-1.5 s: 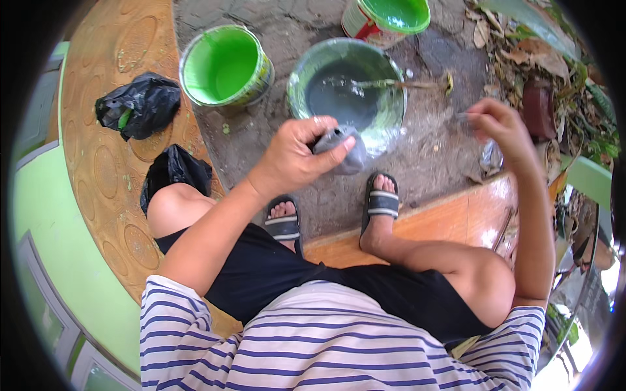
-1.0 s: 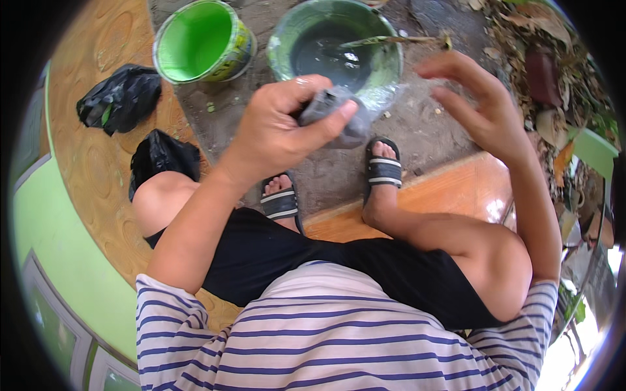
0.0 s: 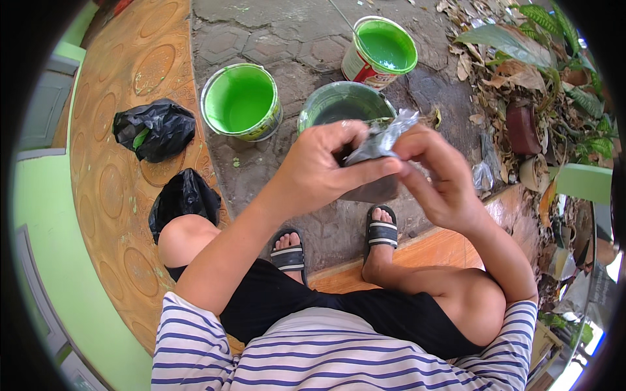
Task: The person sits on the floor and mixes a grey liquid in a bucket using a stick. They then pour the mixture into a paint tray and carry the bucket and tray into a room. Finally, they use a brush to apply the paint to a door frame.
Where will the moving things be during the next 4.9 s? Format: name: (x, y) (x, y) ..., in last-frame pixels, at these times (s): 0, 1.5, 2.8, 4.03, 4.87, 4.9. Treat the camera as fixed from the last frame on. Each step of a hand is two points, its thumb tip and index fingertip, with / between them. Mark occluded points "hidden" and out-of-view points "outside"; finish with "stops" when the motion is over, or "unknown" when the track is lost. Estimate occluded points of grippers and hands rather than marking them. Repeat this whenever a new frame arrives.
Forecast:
clear plastic bag of grey powder: (375, 158) (396, 179) (403, 173) stops
left hand: (393, 171)/(374, 164) (400, 173)/(412, 175) (404, 164)/(410, 172) (398, 159)/(406, 168) (405, 164)/(401, 169) (406, 164)/(401, 168)
right hand: (400, 165)/(402, 157) (381, 147)/(385, 143) (372, 164)/(387, 145) (379, 158)/(384, 144) (373, 152)/(385, 146) (374, 151)/(385, 146)

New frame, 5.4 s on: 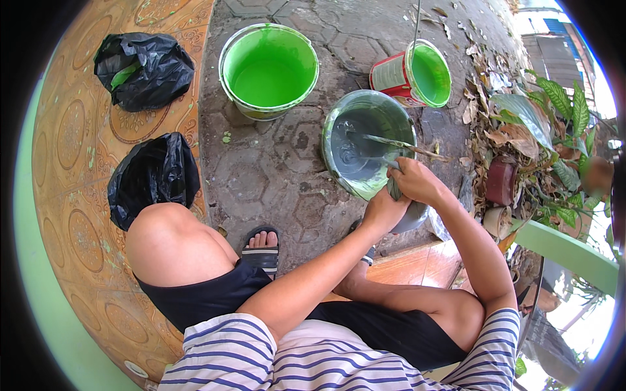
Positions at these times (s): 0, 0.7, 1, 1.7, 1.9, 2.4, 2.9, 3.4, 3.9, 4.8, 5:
right hand: (391, 170)/(397, 172) (398, 158)/(397, 167) (396, 157)/(396, 166) (395, 158)/(392, 161) (395, 157)/(392, 161) (396, 153)/(394, 164) (392, 157)/(394, 157) stops

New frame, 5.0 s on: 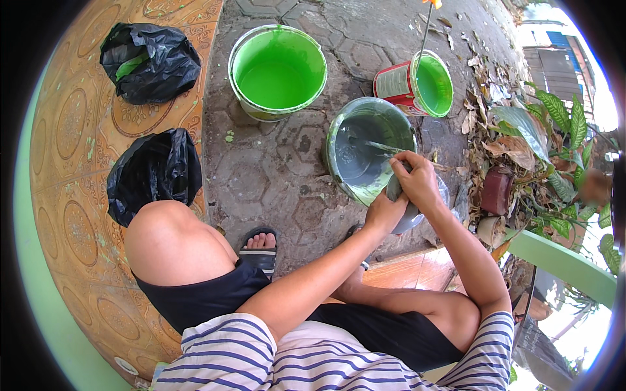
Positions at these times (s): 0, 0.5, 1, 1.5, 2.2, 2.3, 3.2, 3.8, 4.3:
clear plastic bag of grey powder: (405, 203) (405, 203) (405, 203) (403, 207) (403, 205) (403, 205) (405, 203) (404, 201) (429, 173)
right hand: (395, 162)/(397, 160) (394, 163)/(396, 161) (394, 163)/(397, 162) (391, 162)/(394, 160) (392, 164)/(394, 163) (392, 164)/(395, 163) (394, 165)/(397, 164) (399, 164)/(400, 159) (444, 144)/(442, 137)

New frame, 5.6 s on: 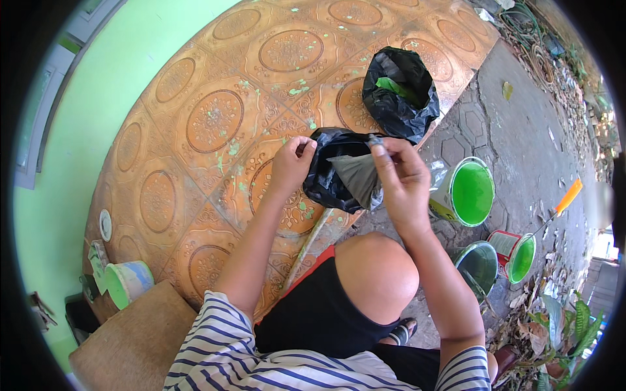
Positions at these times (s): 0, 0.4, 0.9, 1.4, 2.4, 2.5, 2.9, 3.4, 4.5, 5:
clear plastic bag of grey powder: (360, 177) (335, 165) (342, 140) hidden hidden hidden hidden hidden hidden hidden
black plastic bag: (337, 171) (343, 174) (345, 144) (338, 143) (342, 152) (342, 152) (344, 153) (353, 160) stops
wooden stirring stick: (476, 285) (476, 285) (476, 285) (476, 285) (476, 285) (476, 285) (476, 285) (476, 285) (460, 295) (456, 306)
left hand: (314, 143)/(311, 145) (312, 145)/(318, 149) (293, 112)/(300, 117) (289, 120)/(293, 125) (295, 132)/(297, 136) (294, 133)/(297, 137) (293, 132)/(294, 135) (272, 135)/(272, 137) (452, 325)/(448, 326) (461, 317)/(457, 322)
right hand: (376, 150)/(377, 147) (341, 141)/(343, 140) (340, 137)/(343, 134) (337, 154)/(340, 151) (348, 172)/(348, 163) (351, 173)/(352, 164) (373, 184)/(370, 172) (494, 270)/(494, 260) (460, 290)/(469, 269) (452, 284)/(458, 272)

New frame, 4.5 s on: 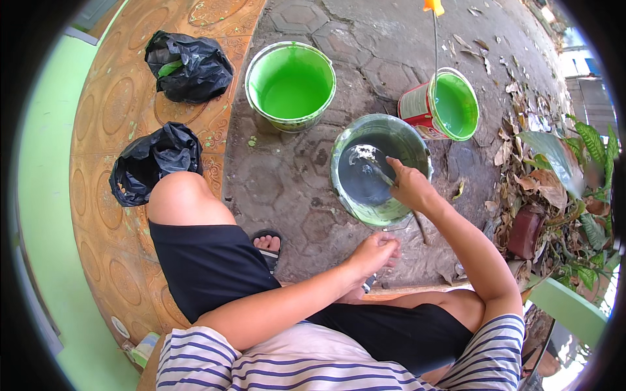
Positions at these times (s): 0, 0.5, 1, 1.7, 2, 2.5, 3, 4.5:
wooden stirring stick: (401, 193) (389, 214) (389, 214) (387, 211) (387, 211) (387, 211) (384, 211) (376, 208)
left hand: (397, 239)/(397, 240) (400, 225)/(404, 231) (402, 233)/(406, 240) (400, 231)/(405, 239) (400, 231)/(405, 239) (401, 228)/(404, 236) (396, 228)/(400, 234) (385, 229)/(390, 230)
right hand: (396, 187)/(391, 157) (373, 188)/(380, 168) (379, 159)/(373, 155) (374, 151)/(371, 150) (376, 148)/(378, 152) (384, 147)/(377, 146) (452, 97)/(448, 108) (443, 101)/(445, 104)

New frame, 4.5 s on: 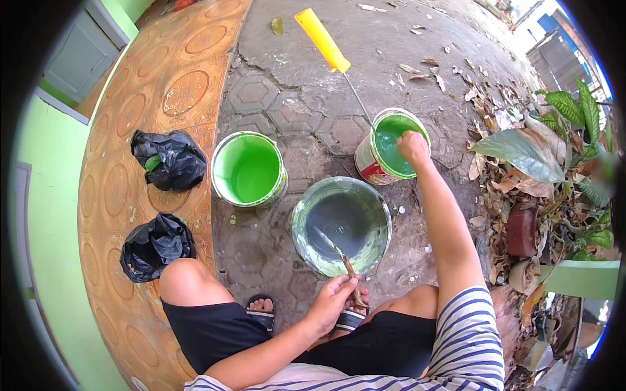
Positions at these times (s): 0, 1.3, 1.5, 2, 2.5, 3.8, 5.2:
wooden stirring stick: (345, 262) (359, 254) (367, 249) (374, 251) (358, 264) (368, 254) (357, 260)
left hand: (353, 280)/(361, 279) (371, 275)/(377, 281) (364, 280)/(361, 290) (308, 239)/(305, 241) (307, 246)/(302, 244) (310, 245)/(305, 242) (311, 246)/(307, 239)
right hand: (400, 140)/(404, 141) (367, 264)/(376, 272) (376, 264)/(385, 268) (389, 273)/(394, 265) (370, 289)/(368, 267) (375, 284)/(377, 259) (368, 289)/(369, 263)

